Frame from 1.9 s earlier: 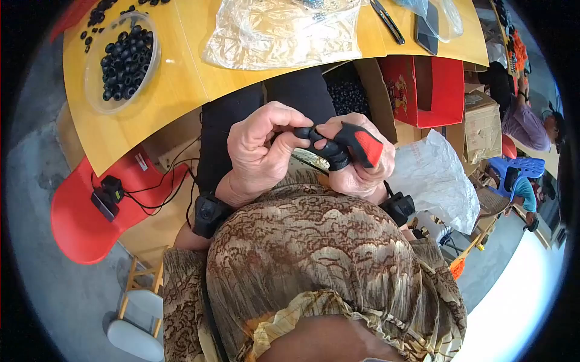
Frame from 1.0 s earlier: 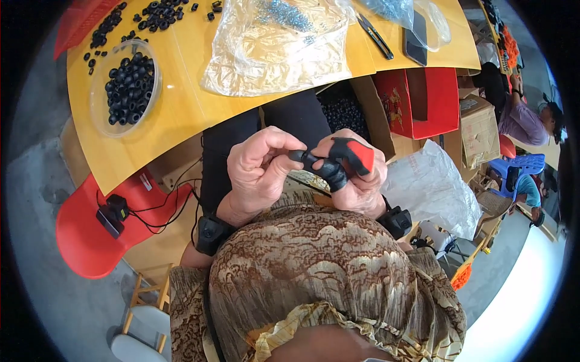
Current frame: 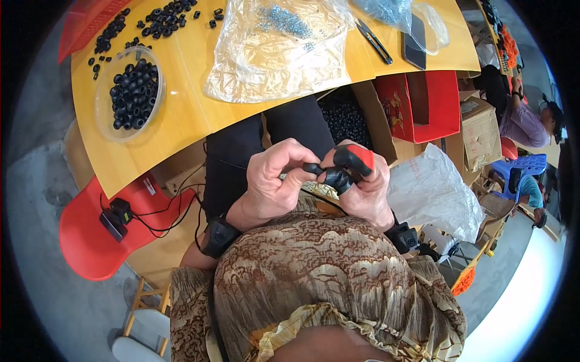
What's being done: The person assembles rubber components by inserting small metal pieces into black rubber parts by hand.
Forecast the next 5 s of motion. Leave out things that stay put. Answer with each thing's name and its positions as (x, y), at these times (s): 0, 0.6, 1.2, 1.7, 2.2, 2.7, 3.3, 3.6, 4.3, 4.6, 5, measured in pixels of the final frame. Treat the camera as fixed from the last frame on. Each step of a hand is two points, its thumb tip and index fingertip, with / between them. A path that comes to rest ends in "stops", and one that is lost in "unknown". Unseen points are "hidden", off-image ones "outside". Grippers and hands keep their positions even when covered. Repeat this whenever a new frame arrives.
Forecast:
left hand: (317, 169)/(312, 165) (308, 162)/(304, 158) (313, 170)/(311, 166) (311, 169)/(310, 166) (316, 173)/(312, 169) (311, 171)/(316, 160) (329, 171)/(328, 130) (241, 111)/(261, 89) (207, 101)/(225, 91) (210, 92)/(227, 86) (201, 105)/(216, 98)
right hand: (324, 175)/(327, 170) (314, 170)/(318, 166) (320, 174)/(327, 176) (323, 169)/(324, 172) (317, 172)/(322, 161) (313, 169)/(300, 157) (312, 154)/(304, 148) (364, 129)/(357, 129) (327, 47)/(328, 39) (244, 34)/(240, 26) (221, 40)/(217, 36)

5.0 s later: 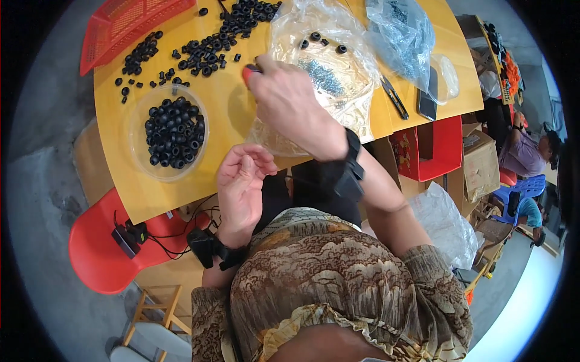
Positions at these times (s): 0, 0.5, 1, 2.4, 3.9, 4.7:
left hand: (246, 157)/(259, 150) (263, 154)/(275, 147) (273, 151)/(285, 147) (300, 133)/(305, 132) (279, 118)/(284, 111) (320, 117)/(321, 105)
right hand: (262, 89)/(258, 85) (356, 115)/(355, 106) (350, 108)/(351, 101) (313, 137)/(317, 131) (340, 118)/(336, 111) (363, 69)/(360, 64)

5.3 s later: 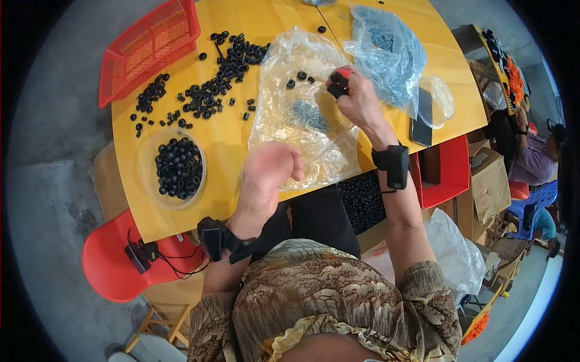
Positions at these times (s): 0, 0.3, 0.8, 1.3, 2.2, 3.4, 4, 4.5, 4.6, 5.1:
black round rubber shell: (314, 123) (305, 154) (284, 211) (266, 235) hidden (237, 216) (278, 232) (286, 240) (285, 241) (291, 245)
small metal spring: hidden hidden (292, 204) (289, 231) hidden (242, 211) (282, 225) (288, 232) (288, 234) (296, 237)
small black cylindrical plunger: (246, 116) (246, 116) (246, 116) (246, 116) (246, 116) hidden (293, 229) (299, 235) (304, 236) (306, 238)
left hand: (289, 157)/(297, 156) (298, 160)/(293, 135) (286, 206)/(284, 192) (267, 234)/(269, 217) (286, 224)/(286, 215) (239, 219)/(247, 205) (283, 230)/(279, 217) (290, 236)/(285, 225) (291, 237)/(286, 226) (298, 240)/(293, 232)
right hand: (334, 89)/(333, 85) (320, 155)/(319, 150) (299, 205)/(296, 200) (299, 237)/(298, 232) (297, 237)/(294, 230) (248, 129)/(241, 122) (299, 232)/(293, 228) (296, 245)/(303, 234) (302, 243)/(309, 236) (304, 249)/(309, 242)

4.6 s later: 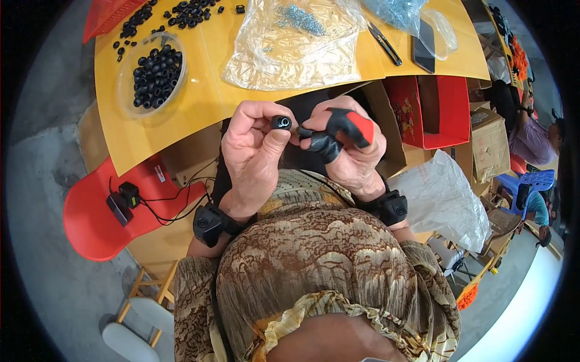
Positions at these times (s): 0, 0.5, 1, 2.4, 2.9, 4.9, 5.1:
black round rubber shell: (281, 123) (289, 130) (294, 135) (306, 143) (309, 159) (298, 164) (296, 167)
small metal spring: (284, 122) (294, 129) hidden hidden hidden hidden hidden
small black cylindrical plunger: (304, 132) (304, 134) (306, 137) (314, 143) hidden hidden hidden
left hand: (288, 126)/(281, 113) (296, 132)/(290, 122) (300, 134)/(294, 128) (303, 142)/(305, 141) (318, 156)/(311, 152) (308, 162)/(305, 153) (305, 162)/(301, 155)
right hand: (301, 141)/(310, 125) (303, 148)/(312, 133) (305, 150)/(313, 135) (319, 149)/(324, 144) (320, 166)/(307, 153) (303, 176)/(295, 160) (298, 176)/(295, 161)

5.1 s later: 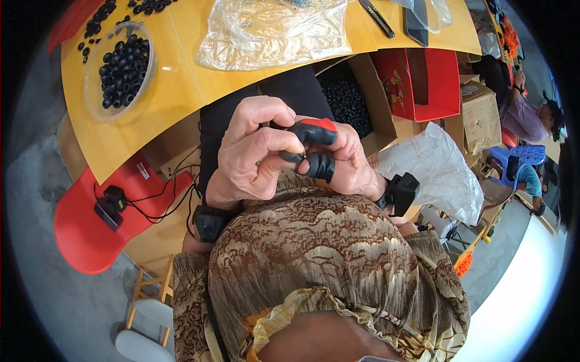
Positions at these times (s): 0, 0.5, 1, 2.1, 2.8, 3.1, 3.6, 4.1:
left hand: (301, 150)/(296, 143) (295, 164)/(301, 153) (294, 149)/(296, 143) (299, 180)/(313, 174) (284, 103)/(269, 61) (193, 69)/(210, 55) (207, 43)/(206, 33) outside
right hand: (294, 165)/(289, 149) (293, 170)/(291, 156) (295, 174)/(286, 146) (294, 209)/(307, 161) (366, 117)/(361, 104) (303, 57)/(301, 43) (264, 24)/(260, 15) (278, 31)/(271, 18)

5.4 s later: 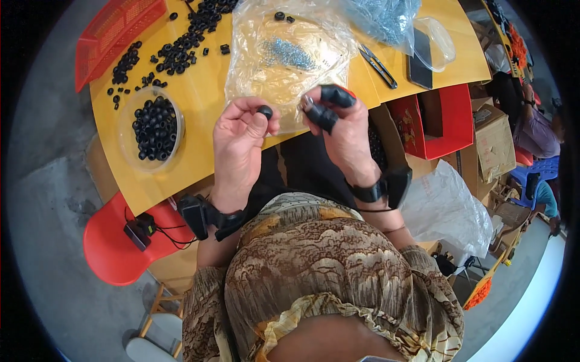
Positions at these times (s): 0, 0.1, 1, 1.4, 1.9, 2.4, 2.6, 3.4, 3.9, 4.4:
black round rubber shell: (265, 112) (261, 107) (247, 116) (262, 131) (264, 134) (279, 141) (281, 146) (259, 132) stops
small metal spring: (306, 102) (297, 90) (292, 110) (292, 130) (288, 140) (288, 144) (281, 141) (256, 129) stops
black round rubber shell: (279, 16) (279, 16) (279, 16) (279, 16) (279, 16) (279, 16) (279, 16) hidden hidden (316, 23)
left hand: (260, 113)/(261, 101) (255, 110)/(259, 102) (234, 123)/(249, 109) (261, 140)/(260, 124) (262, 136)/(266, 126) (275, 146)/(277, 139) (280, 151)/(283, 147) (251, 135)/(266, 129) (253, 133)/(270, 127) (252, 132)/(265, 126)
right hand: (306, 106)/(305, 99) (298, 94)/(298, 85) (296, 115)/(293, 108) (297, 137)/(292, 127) (293, 145)/(290, 134) (300, 146)/(291, 137) (299, 151)/(294, 143) (312, 16)/(312, 11) (312, 13)/(314, 6) (313, 31)/(312, 20)

